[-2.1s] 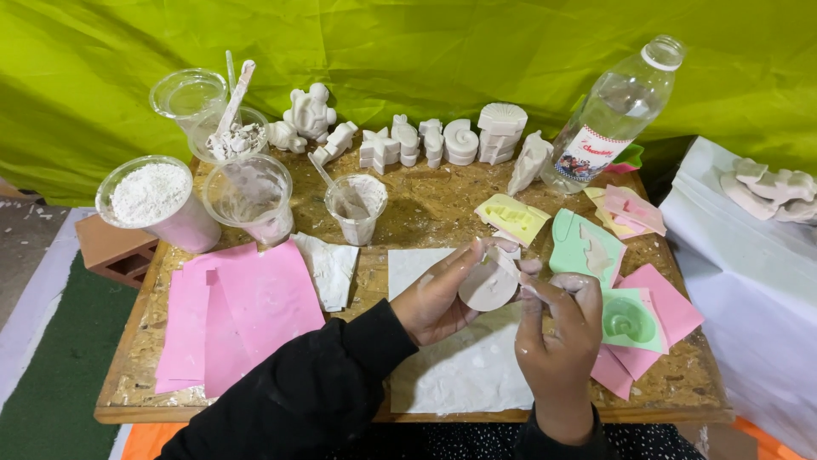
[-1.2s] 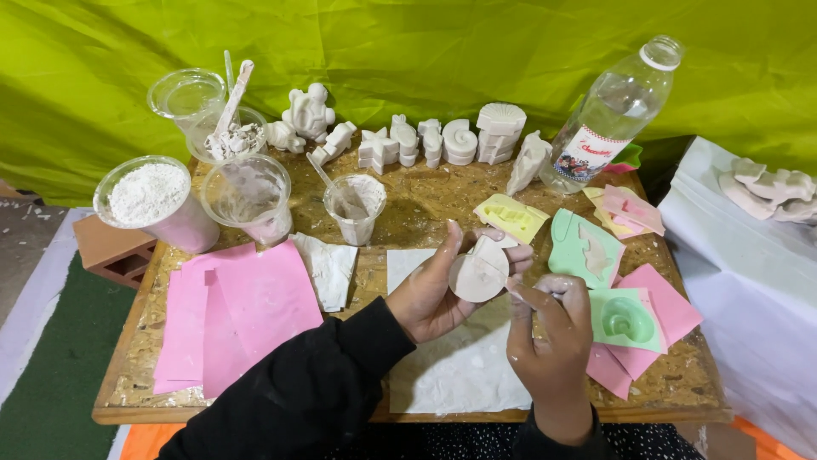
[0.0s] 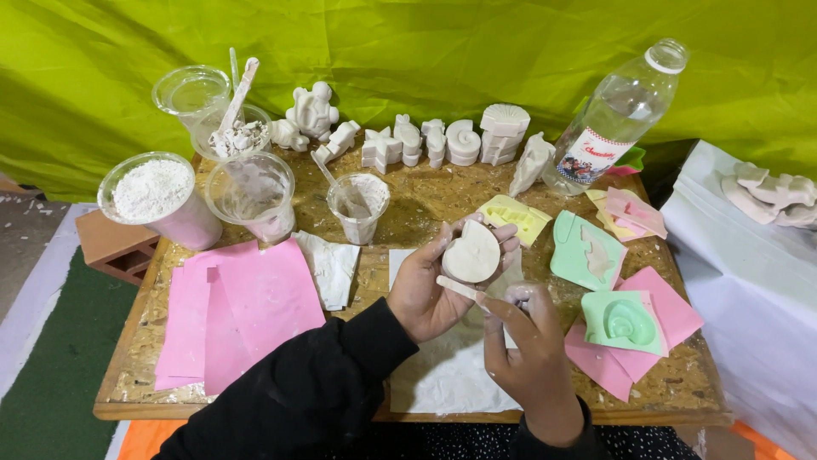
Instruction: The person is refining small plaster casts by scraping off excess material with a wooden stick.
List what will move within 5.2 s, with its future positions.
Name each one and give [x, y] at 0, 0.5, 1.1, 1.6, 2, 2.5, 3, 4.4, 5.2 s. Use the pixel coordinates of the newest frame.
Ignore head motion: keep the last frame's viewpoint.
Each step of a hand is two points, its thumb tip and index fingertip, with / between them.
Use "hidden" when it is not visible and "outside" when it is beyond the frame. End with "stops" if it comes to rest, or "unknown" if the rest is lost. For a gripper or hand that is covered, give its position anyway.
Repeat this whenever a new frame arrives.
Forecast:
spiral shell plaster cast: [471, 256] [488, 274] [491, 285] [488, 282] [471, 259] [478, 267] [484, 279] stops
flat wooden scraping stick: [465, 290] [473, 286] [507, 270] [511, 274] [472, 283] [497, 272] [510, 268] [480, 281] [508, 268]
left hand: [449, 226]/[487, 215] [447, 224]/[508, 243] [461, 229]/[517, 245] [460, 226]/[523, 249] [426, 213]/[495, 222] [443, 216]/[498, 229] [465, 227]/[515, 246] [462, 226]/[509, 242] [467, 228]/[519, 250]
right hand: [500, 312]/[483, 301] [504, 308]/[489, 294] [530, 290]/[525, 278] [531, 292]/[525, 277] [495, 305]/[482, 291] [516, 290]/[510, 278] [529, 289]/[521, 278] [500, 299]/[492, 288] [526, 291]/[524, 278]

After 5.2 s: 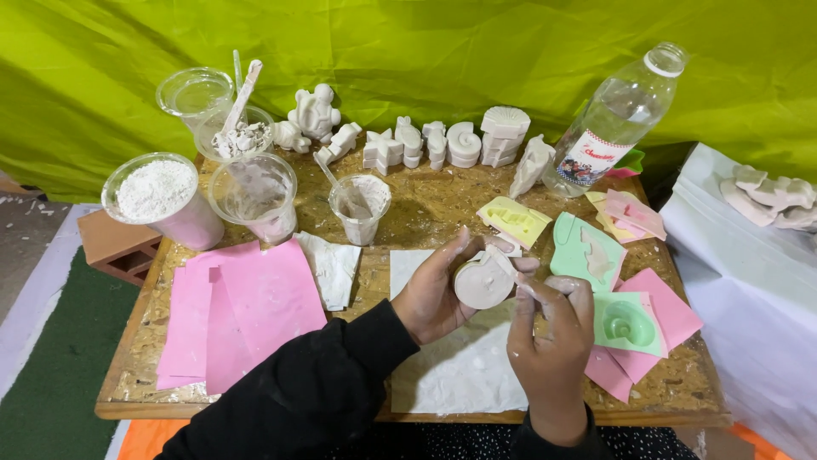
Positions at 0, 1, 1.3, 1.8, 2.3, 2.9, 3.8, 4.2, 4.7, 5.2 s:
spiral shell plaster cast: [484, 280] [460, 247] [471, 245] [510, 277] [506, 277] [501, 287] [508, 303] [508, 273] [540, 276] [553, 273]
flat wooden scraping stick: [509, 268] [485, 299] hidden hidden hidden hidden hidden hidden hidden hidden
left hand: [469, 229]/[520, 251] [421, 213]/[463, 207] [466, 240]/[478, 202] [496, 263]/[506, 237] [508, 278]/[518, 270] [491, 263]/[514, 251] [501, 278]/[530, 266] [495, 263]/[510, 242] [509, 280]/[536, 281] [515, 303]/[537, 268]
right hand: [528, 291]/[525, 278] [516, 302]/[508, 299] [480, 304]/[512, 246] [522, 300]/[527, 259] [514, 294]/[532, 247] [549, 321]/[521, 262] [637, 339]/[563, 282] [528, 295]/[551, 262] [553, 296]/[559, 264] [560, 293]/[564, 266]

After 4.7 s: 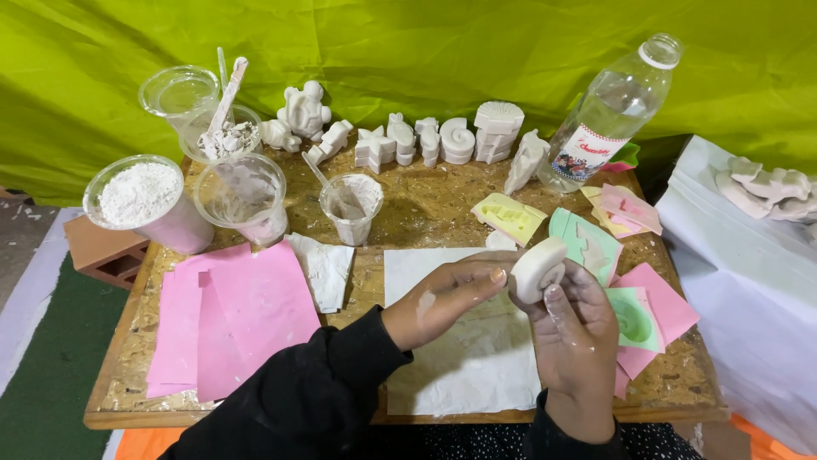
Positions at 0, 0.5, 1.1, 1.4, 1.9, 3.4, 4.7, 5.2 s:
spiral shell plaster cast: [537, 271] [550, 268] [522, 257] [516, 253] [464, 156] [456, 135] stops
left hand: [505, 276]/[533, 277] [512, 299]/[534, 264] [480, 245]/[511, 249] [477, 250]/[502, 263] [449, 252]/[483, 265] [448, 252]/[479, 265] [448, 254]/[472, 264] [467, 257]/[475, 265]
right hand: [551, 291]/[556, 259] [557, 288]/[561, 261] [499, 290]/[552, 244] [498, 285]/[534, 231] [453, 180]/[470, 140] [453, 156]/[467, 133] [459, 148]/[455, 125] [471, 150]/[456, 122]

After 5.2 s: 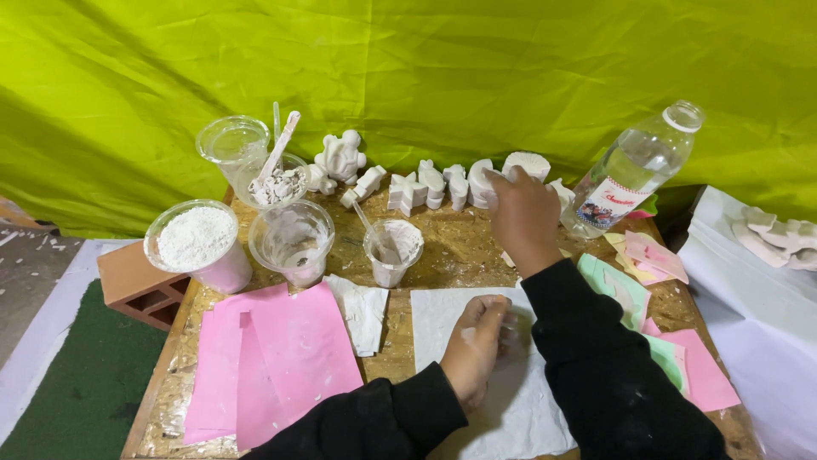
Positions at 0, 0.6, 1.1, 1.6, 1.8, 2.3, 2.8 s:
small plastic cup of plaster with stirrer: [392, 253] [392, 253] [392, 253] [400, 248] [413, 246] [434, 253] [434, 253]
left hand: [499, 301]/[507, 308] [514, 287]/[518, 294] [453, 256]/[398, 209] [428, 240]/[373, 200] [451, 249]/[398, 201] [465, 263]/[418, 200] [468, 265]/[422, 205]
right hand: [498, 197]/[484, 172] [566, 339]/[531, 322] [501, 386]/[497, 344] [520, 368]/[515, 350] [525, 362]/[520, 344] [675, 347]/[670, 326] [664, 364]/[672, 338]

